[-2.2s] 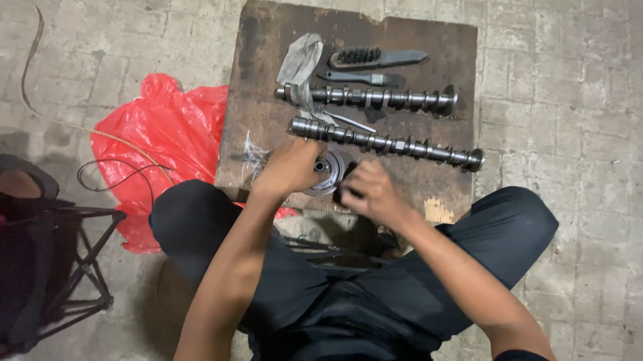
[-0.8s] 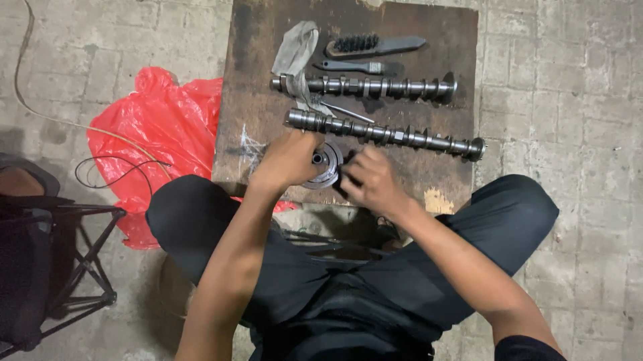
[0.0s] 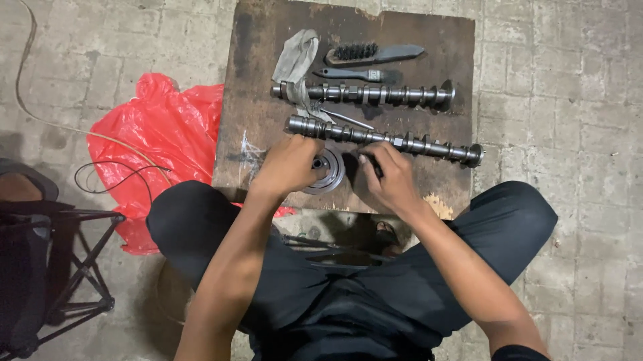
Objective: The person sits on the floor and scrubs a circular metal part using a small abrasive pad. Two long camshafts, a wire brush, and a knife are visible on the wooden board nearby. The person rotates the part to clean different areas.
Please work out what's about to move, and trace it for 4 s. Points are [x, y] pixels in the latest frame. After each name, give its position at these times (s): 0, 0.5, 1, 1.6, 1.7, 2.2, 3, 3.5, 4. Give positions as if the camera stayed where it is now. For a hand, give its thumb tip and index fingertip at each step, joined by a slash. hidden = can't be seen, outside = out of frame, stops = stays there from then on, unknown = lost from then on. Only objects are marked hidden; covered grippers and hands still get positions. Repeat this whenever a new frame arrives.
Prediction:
small dark abrasive pad: [370, 164] [360, 171] [347, 186] [347, 185] [342, 190] [353, 174] [349, 176] [358, 167] [354, 170]
right hand: [362, 156]/[361, 155] [348, 171]/[351, 168] [343, 184]/[343, 183] [344, 182]/[349, 182] [339, 188]/[345, 188] [348, 171]/[353, 173] [350, 176]/[353, 178] [354, 164]/[353, 163] [349, 172]/[350, 172]

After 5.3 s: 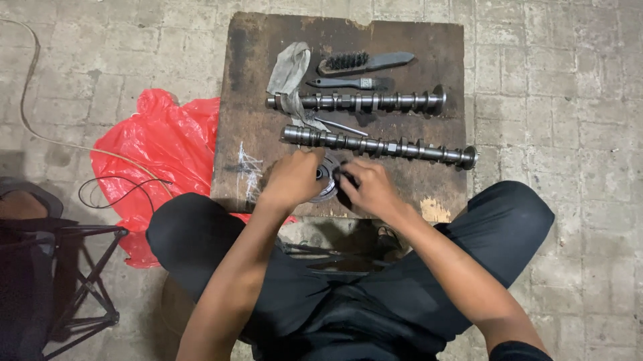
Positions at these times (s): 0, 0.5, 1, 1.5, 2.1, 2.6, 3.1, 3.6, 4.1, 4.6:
small dark abrasive pad: [344, 178] [349, 172] [348, 165] [353, 165] [354, 167] [350, 171] [351, 167] [345, 163] stops
right hand: [339, 177]/[340, 176] [343, 174]/[346, 175] [341, 172]/[344, 172] [344, 175]/[345, 163] [344, 174]/[342, 165] stops

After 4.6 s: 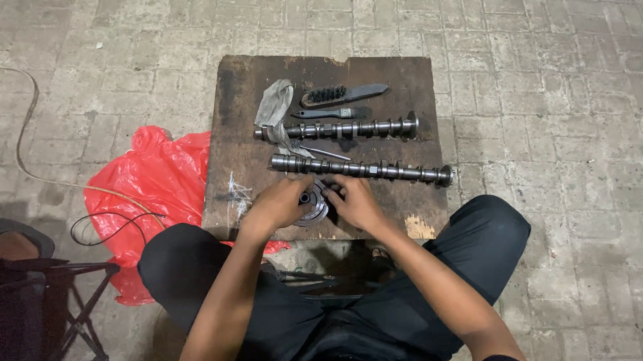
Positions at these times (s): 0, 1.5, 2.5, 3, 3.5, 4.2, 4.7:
small dark abrasive pad: [332, 187] [333, 185] [334, 186] [334, 192] [337, 202] [335, 202] [331, 202]
right hand: [327, 191]/[325, 188] [326, 189]/[322, 181] [325, 199]/[329, 198] [329, 199]/[328, 194] [331, 216]/[338, 212] [332, 223]/[338, 216] [322, 220]/[325, 215]

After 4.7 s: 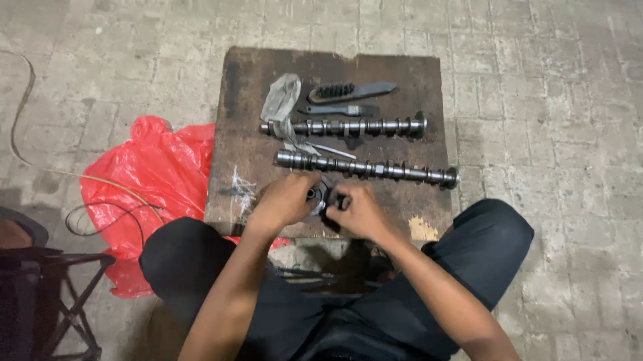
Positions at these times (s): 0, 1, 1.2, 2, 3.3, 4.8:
small dark abrasive pad: [337, 201] [333, 210] [337, 197] [330, 213] [333, 205] [330, 212]
right hand: [326, 219]/[330, 214] [329, 216]/[332, 213] [330, 202]/[335, 202] [323, 214]/[326, 212] [326, 206]/[330, 205] [326, 212]/[331, 210]

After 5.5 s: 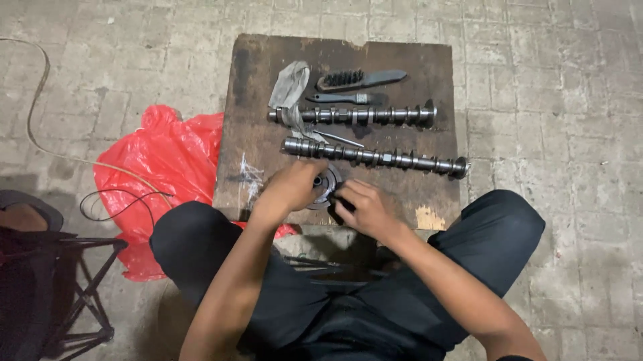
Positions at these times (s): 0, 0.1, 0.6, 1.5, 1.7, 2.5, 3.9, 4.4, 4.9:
small dark abrasive pad: [341, 204] [344, 198] [338, 203] [344, 191] [340, 193] [338, 201] [340, 195] [343, 199] [346, 192]
right hand: [334, 200]/[335, 199] [337, 194]/[340, 191] [332, 202]/[337, 201] [337, 189]/[342, 189] [334, 195]/[341, 195] [331, 202]/[338, 200] [333, 194]/[339, 192] [336, 197]/[342, 199] [339, 189]/[343, 188]

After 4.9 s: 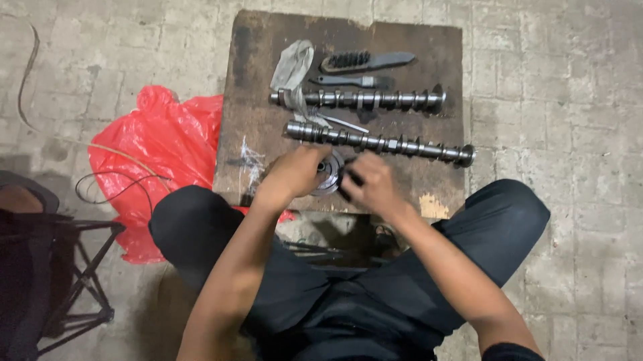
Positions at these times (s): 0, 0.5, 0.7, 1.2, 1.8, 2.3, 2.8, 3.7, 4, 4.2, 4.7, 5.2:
small dark abrasive pad: [349, 178] [336, 195] [348, 182] [340, 193] [340, 194] [347, 184] [350, 179] [357, 168] [358, 172] [351, 169] [348, 182] [335, 197]
left hand: [323, 176]/[329, 153] [323, 175]/[329, 154] [325, 175]/[330, 155] [322, 178]/[330, 155] [325, 176]/[330, 154] [324, 178]/[329, 156] [323, 179]/[329, 158] [321, 176]/[323, 163] [321, 179]/[324, 166] [322, 179]/[324, 166] [315, 183]/[323, 159] [317, 181]/[323, 154]
right hand: [341, 175]/[346, 175] [333, 195]/[338, 194] [343, 177]/[346, 177] [333, 194]/[339, 191] [334, 196]/[339, 194] [342, 183]/[347, 181] [342, 177]/[350, 177] [357, 173]/[355, 165] [358, 174]/[359, 170] [357, 168]/[352, 165] [342, 182]/[342, 181] [330, 196]/[336, 198]

